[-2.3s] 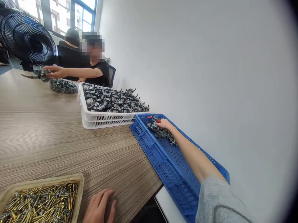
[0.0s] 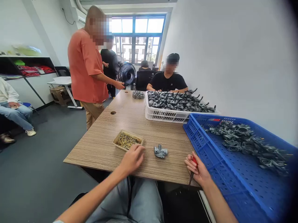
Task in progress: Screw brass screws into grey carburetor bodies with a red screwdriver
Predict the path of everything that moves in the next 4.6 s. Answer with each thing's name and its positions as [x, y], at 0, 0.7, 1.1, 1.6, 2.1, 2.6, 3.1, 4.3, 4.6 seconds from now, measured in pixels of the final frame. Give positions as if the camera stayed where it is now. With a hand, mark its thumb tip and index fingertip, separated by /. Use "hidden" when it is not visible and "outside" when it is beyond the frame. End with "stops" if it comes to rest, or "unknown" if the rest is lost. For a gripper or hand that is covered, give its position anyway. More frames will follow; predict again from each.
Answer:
left hand: [143, 154]/[147, 150] [130, 134]/[129, 135] [127, 133]/[127, 134] [127, 132]/[127, 133] [127, 133]/[126, 134] [123, 131]/[125, 132] [124, 133]/[126, 134] stops

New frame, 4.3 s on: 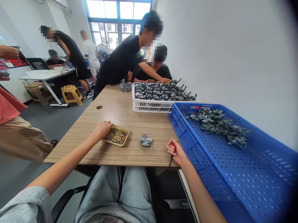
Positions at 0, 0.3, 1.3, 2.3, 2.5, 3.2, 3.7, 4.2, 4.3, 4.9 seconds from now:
red-handled screwdriver: [173, 154] [173, 153] [173, 153] [169, 146] [164, 144] [160, 146] [157, 150] stops
left hand: [109, 128]/[111, 128] [111, 128]/[112, 129] [145, 142]/[147, 141] [147, 146]/[147, 144] [145, 147]/[145, 146] [145, 147]/[145, 145] stops
right hand: [171, 138]/[171, 143] [171, 138]/[171, 143] [171, 138]/[171, 143] [178, 132]/[171, 142] [171, 136]/[167, 141] [162, 148]/[161, 147] [159, 150]/[160, 149] [161, 154]/[165, 152] [161, 155]/[162, 152] [161, 154]/[166, 155]

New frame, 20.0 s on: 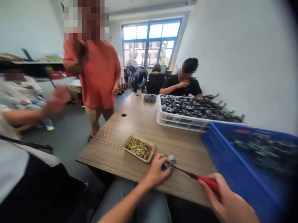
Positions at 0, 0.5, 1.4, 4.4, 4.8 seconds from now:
red-handled screwdriver: hidden [200, 177] [184, 177] hidden [255, 136]
left hand: [172, 170]/[174, 164] [171, 169]/[173, 164] [167, 162]/[170, 154] [171, 170]/[176, 165] [171, 168]/[175, 165]

